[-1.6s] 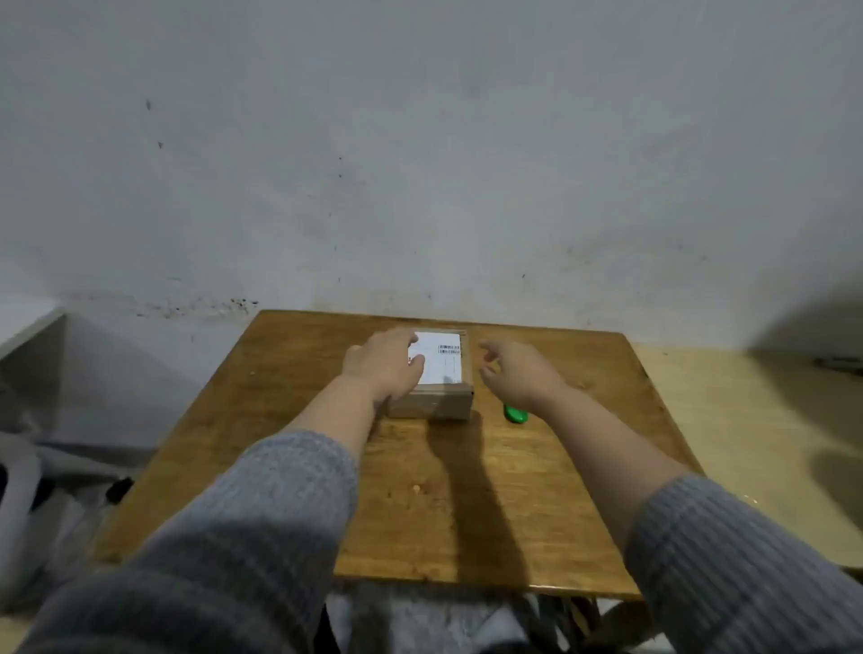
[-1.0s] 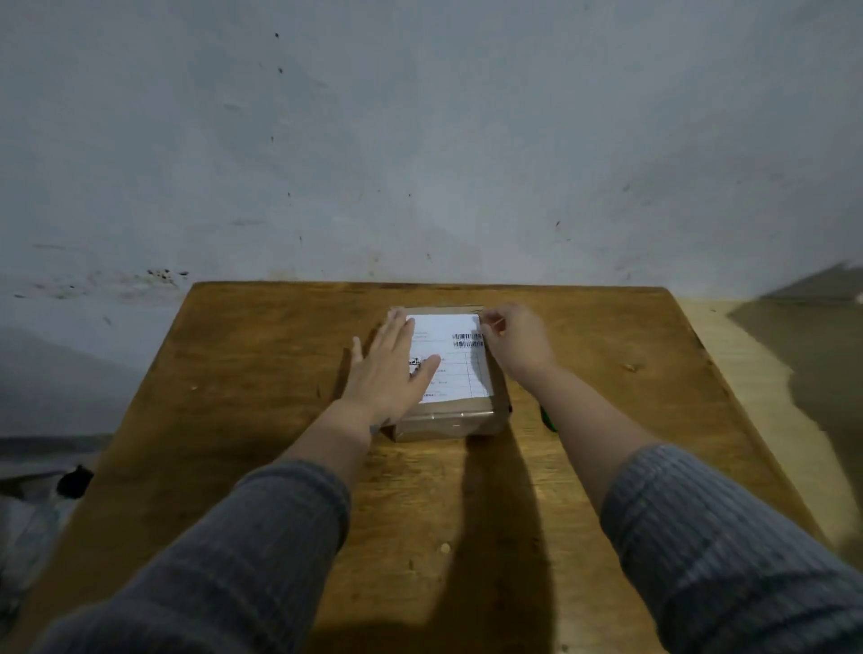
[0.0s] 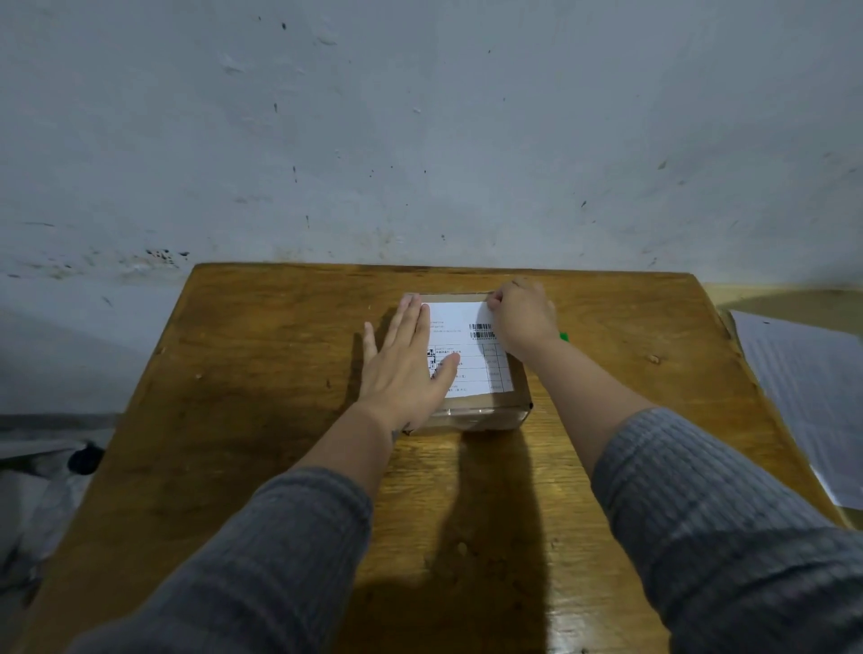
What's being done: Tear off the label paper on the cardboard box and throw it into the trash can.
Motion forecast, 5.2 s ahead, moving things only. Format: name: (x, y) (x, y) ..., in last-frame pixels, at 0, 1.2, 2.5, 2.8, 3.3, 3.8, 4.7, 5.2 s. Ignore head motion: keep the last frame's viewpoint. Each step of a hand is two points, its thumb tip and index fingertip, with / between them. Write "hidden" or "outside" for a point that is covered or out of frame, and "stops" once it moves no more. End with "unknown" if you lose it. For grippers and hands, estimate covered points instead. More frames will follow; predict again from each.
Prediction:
white paper shipping label: (468, 349) (465, 348) (603, 500) outside outside outside outside outside
left hand: (453, 349)/(422, 296) (478, 397)/(419, 311) (595, 397)/(603, 420) (678, 573)/(686, 588) outside outside outside outside
right hand: (502, 295)/(493, 303) (474, 294)/(475, 308) (629, 401)/(613, 388) (684, 582)/(681, 569) outside outside outside outside

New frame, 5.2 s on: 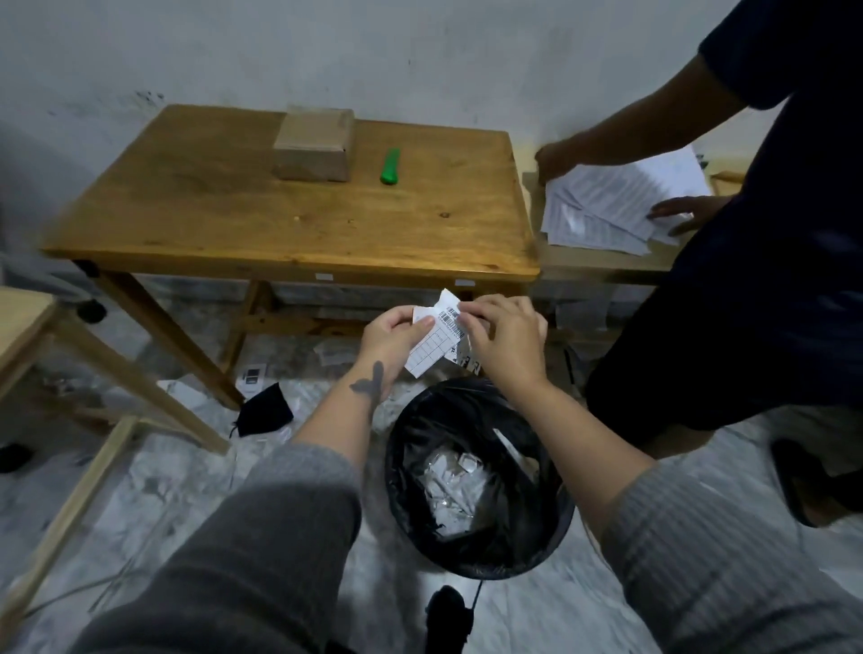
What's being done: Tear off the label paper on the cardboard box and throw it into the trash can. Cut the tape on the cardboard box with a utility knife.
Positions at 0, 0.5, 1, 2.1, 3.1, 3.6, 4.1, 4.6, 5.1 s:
white paper shipping label: (440, 334) (447, 359) (445, 371) (496, 441) hidden hidden hidden hidden hidden
green utility knife: (390, 166) (390, 166) (390, 166) (390, 166) (390, 166) (390, 166) (388, 153) (377, 124) (348, 93)
left hand: (429, 320)/(432, 315) (451, 333)/(450, 321) (447, 342)/(453, 353) (490, 418)/(483, 414) (378, 258)/(382, 258) (315, 151)/(327, 154) (320, 128)/(311, 114) (319, 130)/(307, 117) (317, 124)/(296, 105)
right hand: (462, 312)/(459, 304) (454, 339)/(457, 344) (454, 351)/(465, 359) (496, 420)/(498, 416) (409, 259)/(413, 261) (363, 163)/(367, 168) (373, 163)/(392, 152) (376, 120)/(378, 116) (354, 93)/(348, 88)

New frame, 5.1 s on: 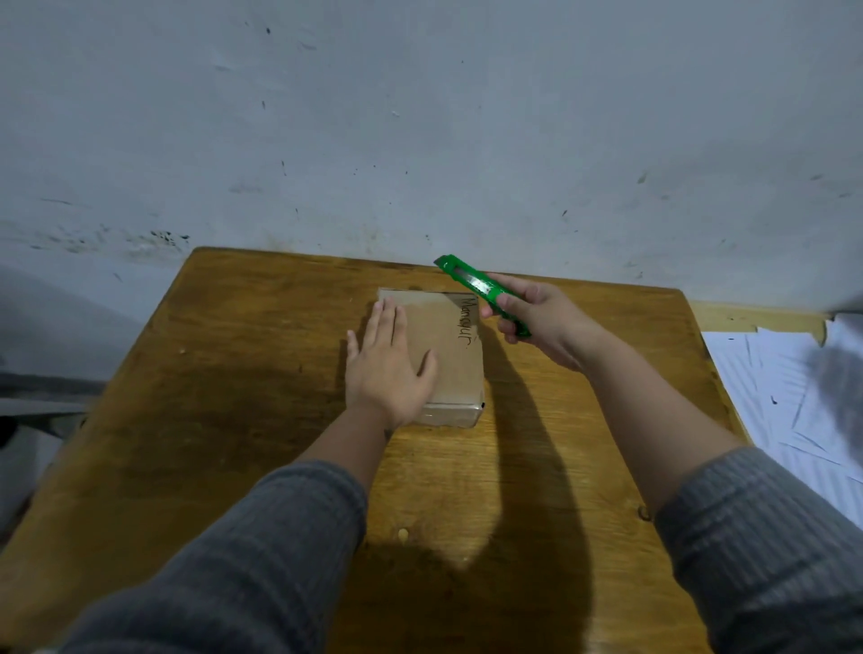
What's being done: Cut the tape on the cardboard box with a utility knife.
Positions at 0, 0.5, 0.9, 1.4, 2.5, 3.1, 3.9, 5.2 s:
green utility knife: (484, 290) (445, 285) (433, 285) (429, 281) (484, 287) (473, 287) (509, 301) (418, 407)
left hand: (432, 342)/(395, 299) (432, 343)/(392, 299) (431, 342)/(393, 299) (431, 343)/(393, 300) (438, 346)/(395, 300) (466, 353)/(405, 300) (459, 359)/(408, 300) (392, 411)/(389, 338)
right hand: (499, 300)/(482, 278) (459, 285)/(444, 269) (446, 283)/(431, 267) (444, 276)/(425, 263) (507, 283)/(486, 267) (511, 283)/(468, 257) (526, 301)/(512, 282) (455, 417)/(431, 382)

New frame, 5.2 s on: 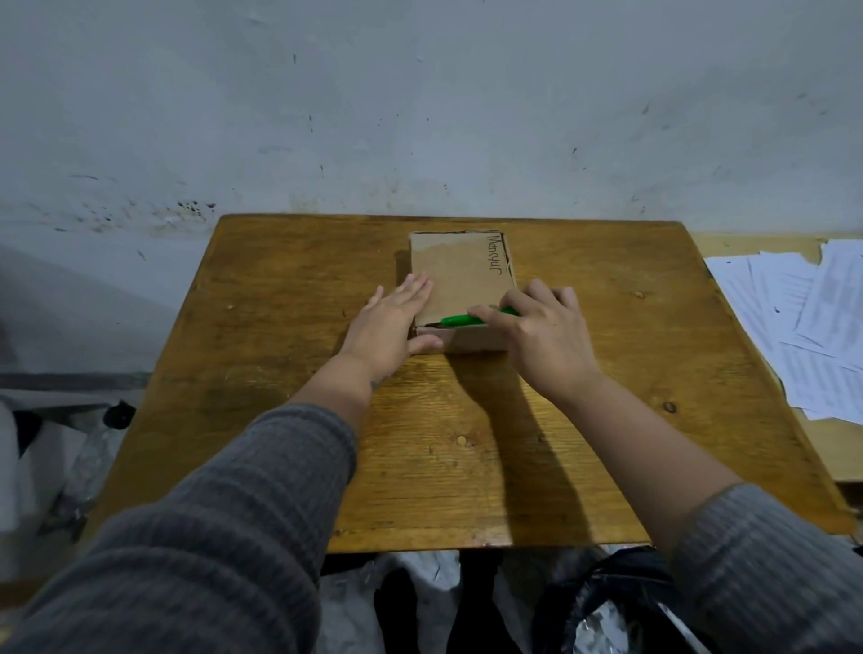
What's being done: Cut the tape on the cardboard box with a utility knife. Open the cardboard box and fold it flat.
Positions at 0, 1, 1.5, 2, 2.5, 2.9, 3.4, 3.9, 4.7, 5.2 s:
brown cardboard box: (462, 290) (466, 289) (468, 287) (469, 281) (465, 286) (468, 288) (442, 290) (441, 293) (458, 294) (464, 292)
green utility knife: (471, 320) (580, 312) (612, 323) (594, 300) (594, 308) stops
left hand: (440, 337)/(430, 272) (487, 338)/(474, 268) (508, 323)/(480, 262) (512, 316)/(482, 258) (497, 288)/(472, 249) (489, 294)/(467, 249) (457, 299)/(437, 251) (460, 300)/(433, 255) (466, 306)/(434, 256) (468, 295)/(447, 245)
right hand: (502, 329)/(478, 300) (618, 311)/(588, 297) (632, 333)/(620, 298) (591, 309)/(608, 299) (521, 282)/(521, 261) (549, 305)/(544, 280) (516, 316)/(523, 297) (494, 345)/(504, 318) (523, 345)/(548, 318) (521, 317)/(516, 304)

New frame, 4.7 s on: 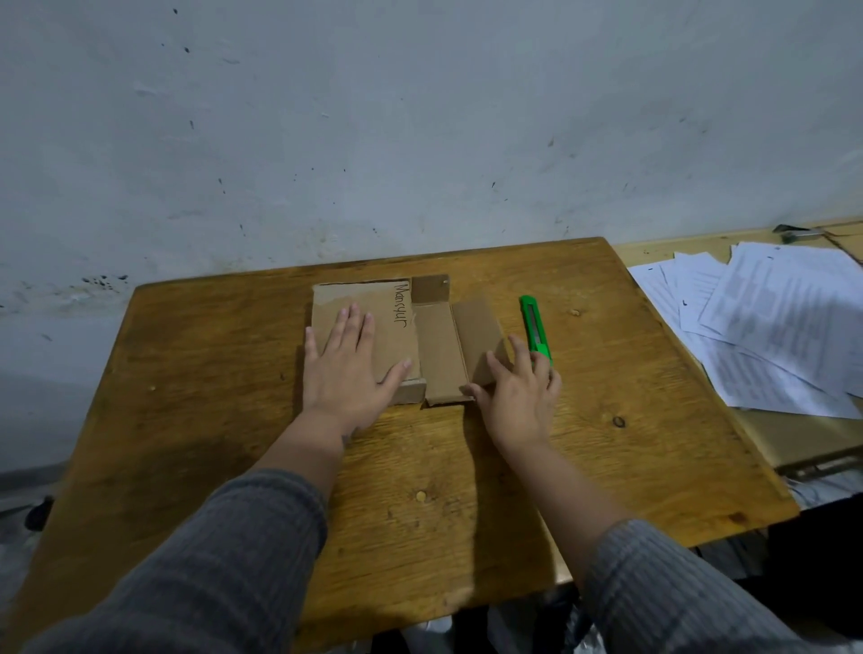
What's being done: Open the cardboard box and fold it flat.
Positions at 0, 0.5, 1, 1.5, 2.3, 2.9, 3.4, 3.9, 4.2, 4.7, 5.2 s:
brown cardboard box: (398, 341) (403, 340) (391, 339) (391, 408) (394, 414) (394, 392) (384, 397) (387, 435) (391, 457) (389, 475) (387, 467)
left hand: (407, 355)/(368, 306) (406, 345)/(380, 293) (397, 361)/(351, 314) (376, 441)/(296, 351) (366, 460)/(315, 361) (384, 421)/(331, 350) (350, 426)/(305, 358) (320, 458)/(286, 407) (360, 528)/(347, 463) (321, 548)/(219, 493) (313, 561)/(216, 511)
right hand: (471, 383)/(492, 351) (463, 357)/(457, 343) (425, 302)/(408, 284) (451, 384)/(444, 358) (442, 322)/(447, 265) (436, 280)/(426, 239) (389, 356)/(388, 317) (368, 492)/(393, 423) (373, 544)/(397, 460) (381, 566)/(402, 477) (384, 565)/(401, 481)

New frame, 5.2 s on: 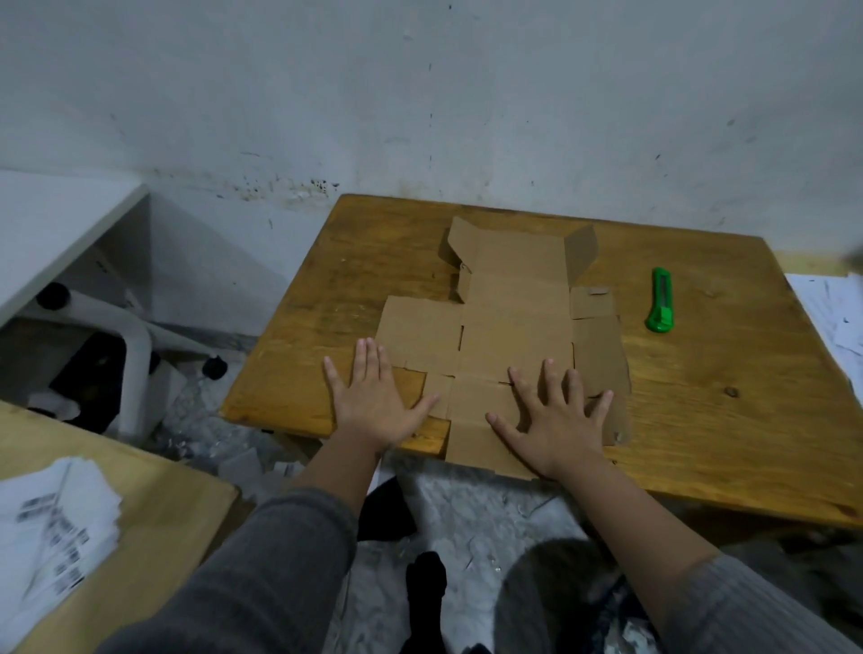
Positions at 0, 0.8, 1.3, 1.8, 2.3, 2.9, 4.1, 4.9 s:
brown cardboard box: (510, 344) (508, 348) (511, 328) (518, 323) (520, 313) (519, 309) (532, 341) (519, 352)
left hand: (440, 388)/(378, 340) (503, 334)/(461, 277) (502, 317)/(462, 266) (518, 374)/(460, 301) (520, 348)/(465, 290) (541, 216)/(523, 176) (519, 281)/(543, 272) (543, 339)/(526, 329)
right hand: (491, 409)/(514, 365) (577, 271)/(595, 243) (596, 229)/(618, 215) (612, 240)/(638, 217) (609, 257)/(634, 238) (603, 279)/(633, 259) (637, 298)/(626, 287) (591, 381)/(579, 369)

